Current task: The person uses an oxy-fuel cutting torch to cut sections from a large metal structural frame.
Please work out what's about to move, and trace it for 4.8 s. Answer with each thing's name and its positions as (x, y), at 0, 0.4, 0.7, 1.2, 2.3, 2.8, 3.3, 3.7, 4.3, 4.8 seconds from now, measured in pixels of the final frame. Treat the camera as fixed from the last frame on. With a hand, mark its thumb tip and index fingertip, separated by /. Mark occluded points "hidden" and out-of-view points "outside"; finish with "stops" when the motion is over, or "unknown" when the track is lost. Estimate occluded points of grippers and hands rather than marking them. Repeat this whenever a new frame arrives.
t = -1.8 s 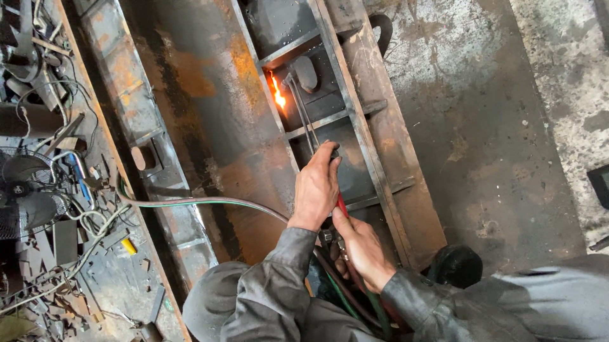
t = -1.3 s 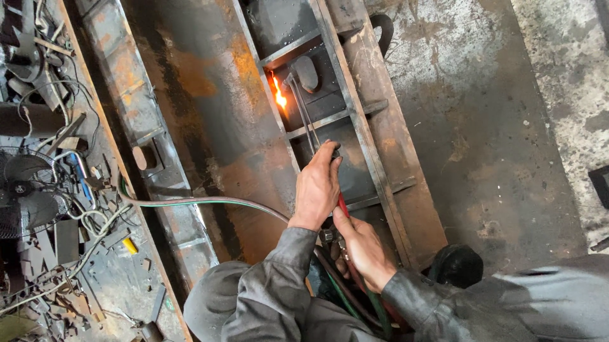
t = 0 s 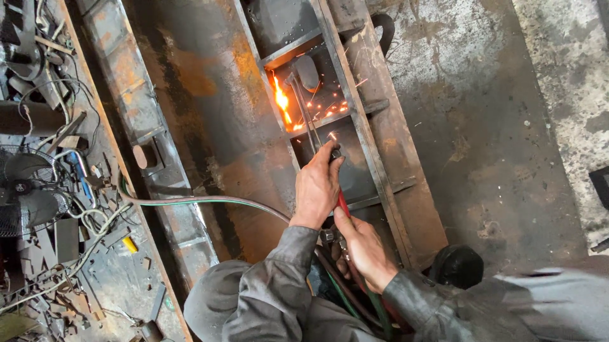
red-handled oxy-fuel cutting torch: (341, 197) (341, 197) (342, 197) (342, 197) (342, 197) (342, 197) (341, 196) (334, 181) (353, 217) (345, 186)
left hand: (340, 158)/(334, 142) (341, 159)/(334, 143) (342, 160)/(334, 144) (341, 160)/(335, 145) (342, 160)/(336, 146) (342, 160)/(335, 145) (342, 159)/(335, 143) (295, 146)/(288, 123) (367, 170)/(353, 145) (309, 160)/(304, 102)
right hand: (339, 211)/(332, 234) (341, 210)/(330, 232) (341, 211)/(333, 234) (343, 211)/(335, 236) (343, 212)/(336, 236) (342, 209)/(332, 226) (343, 210)/(334, 233) (344, 208)/(341, 235) (351, 215)/(345, 240) (356, 216)/(349, 240)

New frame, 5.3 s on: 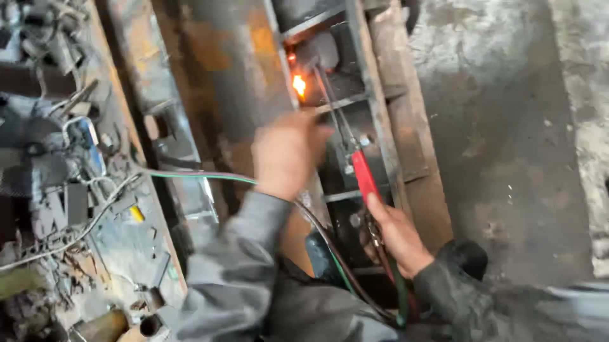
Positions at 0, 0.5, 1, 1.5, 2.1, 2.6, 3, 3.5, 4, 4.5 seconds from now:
red-handled oxy-fuel cutting torch: (361, 167) (367, 189) stops
left hand: (332, 139)/(319, 134) (383, 162)/(367, 140) (375, 157)/(366, 151) (374, 156)/(367, 147) (375, 157)/(364, 152) stops

